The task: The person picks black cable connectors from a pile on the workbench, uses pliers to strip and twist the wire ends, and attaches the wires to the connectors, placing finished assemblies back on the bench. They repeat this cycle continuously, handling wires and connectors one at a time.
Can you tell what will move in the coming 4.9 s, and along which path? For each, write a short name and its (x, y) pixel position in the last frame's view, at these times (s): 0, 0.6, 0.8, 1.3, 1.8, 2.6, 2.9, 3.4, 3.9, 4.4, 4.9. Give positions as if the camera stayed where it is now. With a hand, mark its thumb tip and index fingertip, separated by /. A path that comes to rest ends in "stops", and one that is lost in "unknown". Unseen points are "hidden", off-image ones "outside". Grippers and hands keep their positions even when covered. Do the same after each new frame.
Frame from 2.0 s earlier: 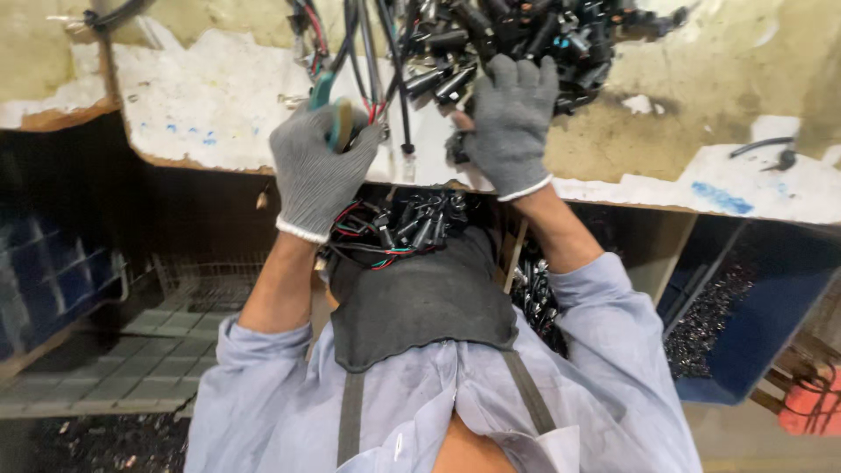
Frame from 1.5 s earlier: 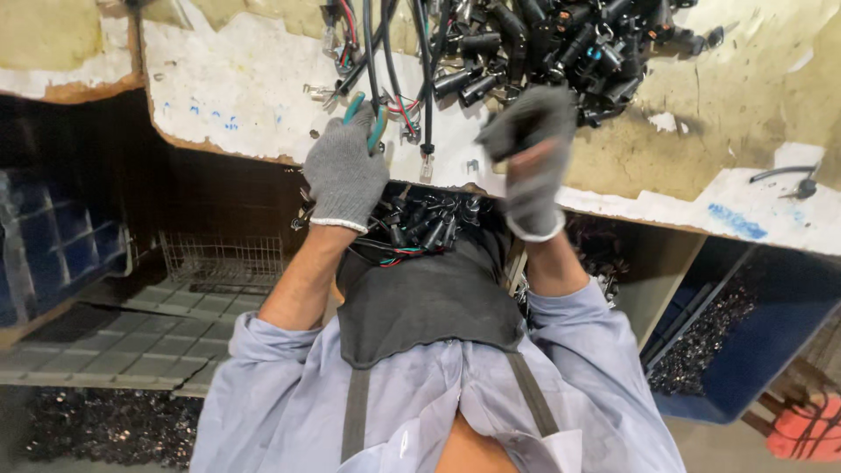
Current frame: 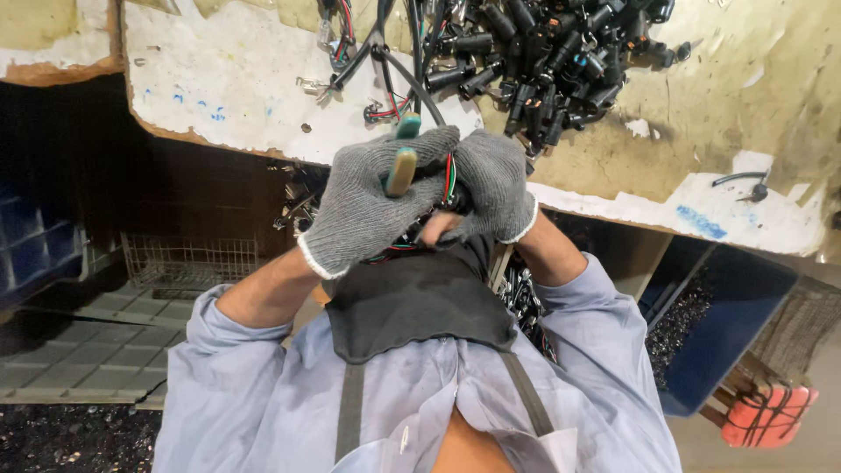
teal-handled pliers: (403, 155) (444, 378) (477, 306) (376, 119) (381, 110) (390, 148) (406, 159) (319, 197) (325, 117) (371, 153) (326, 102)
black cylindrical connector: hidden hidden hidden hidden hidden (454, 190) (452, 201) (460, 201) (469, 201) hidden hidden
black cable with colored wires: (420, 92) (381, 169) (337, 160) (421, 160) (421, 160) hidden hidden hidden hidden hidden hidden
black cable with colored wires: (393, 62) (393, 62) (393, 62) (393, 62) (391, 55) (410, 75) (419, 81) (429, 118) (422, 154) (416, 144) (399, 97)
left hand: (440, 182)/(446, 134) (448, 340)/(472, 332) (468, 305)/(491, 290) (367, 133)/(380, 119) (378, 131)/(380, 111) (432, 182)/(437, 139) (439, 192)/(445, 149) (394, 218)/(378, 171) (345, 121)/(384, 159) (413, 161)/(391, 167) (345, 125)/(343, 123)
right hand: (427, 238)/(445, 164) (418, 251)/(416, 227) (423, 220)/(414, 189) (505, 142)/(521, 122) (452, 123)/(458, 109) (423, 209)/(444, 161) (430, 246)/(452, 184) (414, 232)/(427, 204) (439, 212)/(451, 187) (428, 205)/(428, 177) (467, 148)/(468, 129)

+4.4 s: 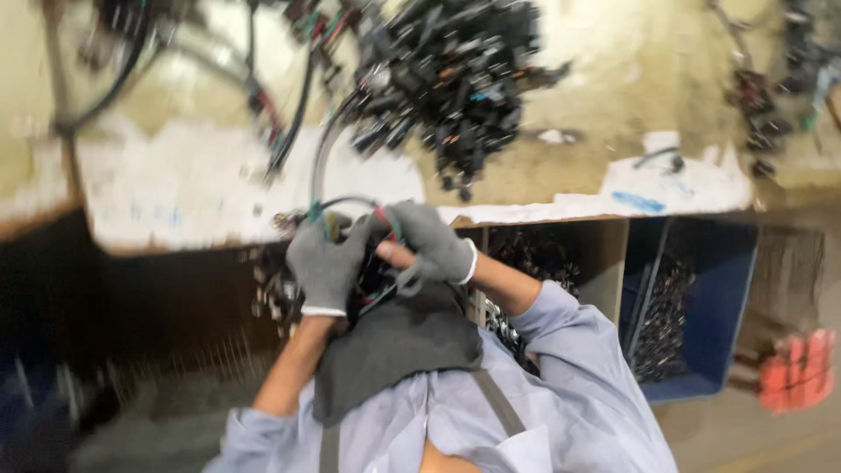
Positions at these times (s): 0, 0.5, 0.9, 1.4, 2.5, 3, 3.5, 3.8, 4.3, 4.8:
teal-handled pliers: (322, 219) (269, 186) (357, 250) (294, 265) (329, 173) (311, 151) (298, 136) (318, 184) (314, 168) (353, 223)
black cylindrical connector: hidden hidden hidden hidden hidden hidden hidden hidden (421, 199) (410, 256)
black cable with colored wires: (350, 201) (331, 165) (344, 160) (368, 217) (381, 217) (315, 299) (340, 282) (340, 282) (340, 282) hidden
black cable with colored wires: hidden hidden hidden hidden hidden hidden (339, 150) (337, 147) (335, 142) (378, 179)
left hand: (361, 216)/(344, 226) (291, 201)/(288, 200) (344, 249)/(348, 227) (326, 243)/(323, 239) (334, 191)/(317, 193) unknown
right hand: (382, 251)/(377, 226) (407, 194)/(404, 177) (411, 167)/(405, 161) (397, 232)/(386, 212) (413, 224)/(410, 229) (385, 286)/(383, 276) (426, 241)/(421, 213) (393, 143)/(381, 129) (382, 223)/(402, 193) (399, 295)/(384, 227)

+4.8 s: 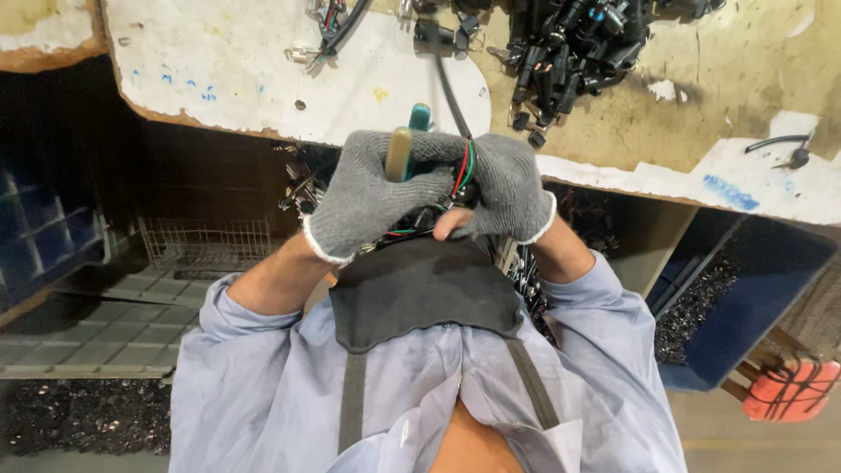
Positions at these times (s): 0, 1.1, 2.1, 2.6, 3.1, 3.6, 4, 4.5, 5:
teal-handled pliers: (407, 142) hidden (372, 126) (207, 182) (353, 26) outside (397, 60) (400, 59) (352, 107)
black cylindrical connector: hidden hidden hidden hidden hidden hidden (565, 131) (503, 174) (476, 164)
black cable with colored wires: (448, 92) (366, 217) hidden hidden hidden hidden hidden hidden hidden
black cable with colored wires: hidden hidden (422, 55) (454, 86) (374, 222) (371, 224) hidden hidden hidden
black cable with colored wires: hidden hidden hidden hidden hidden hidden outside outside (388, 35)
right hand: (438, 235)/(440, 153) (401, 129)/(408, 95) (429, 180)/(457, 143) (413, 214)/(438, 176) (428, 238)/(427, 200) (482, 23)/outside (536, 107)/(570, 105) (482, 169)/(489, 164) (433, 180)/(465, 145)

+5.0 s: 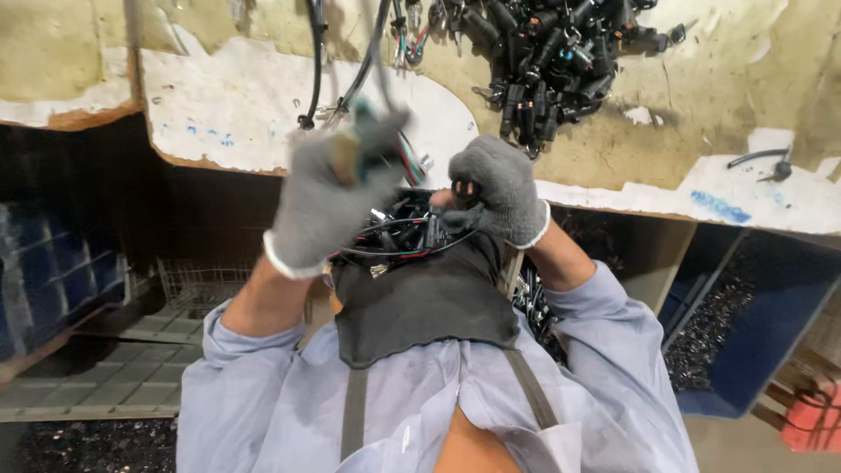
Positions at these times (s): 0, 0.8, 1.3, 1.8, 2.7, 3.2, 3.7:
teal-handled pliers: (350, 147) (449, 373) (415, 66) (392, 103) (389, 163) (434, 357) outside
black cylindrical connector: hidden hidden hidden (511, 58) (443, 200) hidden hidden
black cable with colored wires: (382, 85) (374, 197) (379, 228) hidden hidden hidden hidden
black cable with colored wires: hidden hidden (429, 40) (423, 57) (463, 116) (408, 172) (352, 228)
left hand: (408, 170)/(408, 121) (456, 344)/(470, 340) (432, 106)/(400, 91) (409, 133)/(390, 99) (427, 189)/(435, 137) (450, 354)/(463, 330) (301, 19)/(282, 21)
right hand: (426, 208)/(454, 175) (417, 267)/(412, 250) (469, 57)/(482, 26) (492, 49)/(512, 28) (422, 241)/(432, 175) (422, 254)/(427, 226) (432, 113)/(439, 67)

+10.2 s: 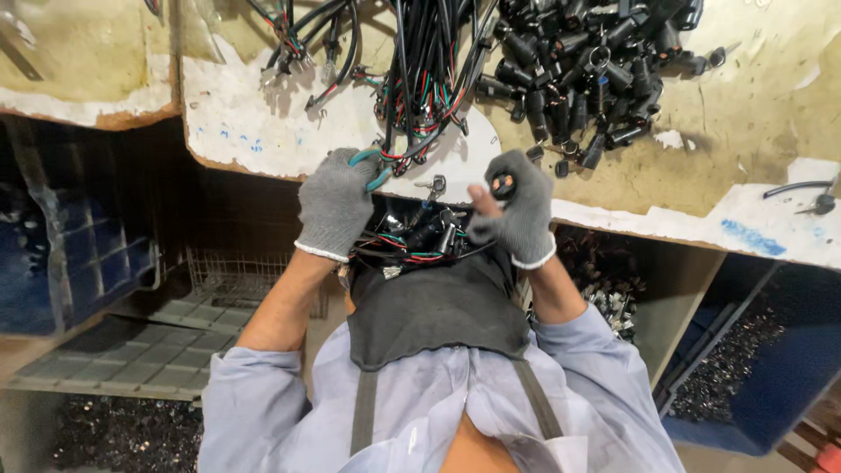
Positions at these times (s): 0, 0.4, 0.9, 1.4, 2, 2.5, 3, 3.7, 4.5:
teal-handled pliers: (372, 167) (357, 149) (389, 191) (369, 235) (380, 157) (428, 178) (345, 199) (422, 181) (417, 155)
black cylindrical connector: (502, 185) (481, 209) (447, 224) hidden hidden hidden hidden hidden hidden
black cylindrical connector: hidden hidden hidden hidden hidden hidden hidden (526, 83) (494, 213)
black cable with colored wires: (390, 112) (389, 101) (413, 112) (403, 129) (389, 128) (381, 126) (377, 251) hidden hidden
black cable with colored wires: hidden hidden hidden hidden hidden hidden (454, 134) (472, 121) (465, 119)
left hand: (369, 175)/(376, 157) (374, 165)/(372, 147) (430, 210)/(433, 172) (423, 264)/(423, 254) (389, 164)/(395, 140) (425, 194)/(428, 179) (366, 192)/(367, 173) (423, 189)/(425, 174) (426, 182)/(431, 165)
right hand: (473, 187)/(496, 179) (455, 205)/(476, 198) (422, 254)/(438, 198) (423, 259)/(424, 225) (421, 212)/(448, 196) (423, 216)/(437, 201) (428, 285)/(417, 275) (515, 93)/(534, 75) (469, 226)/(488, 203)

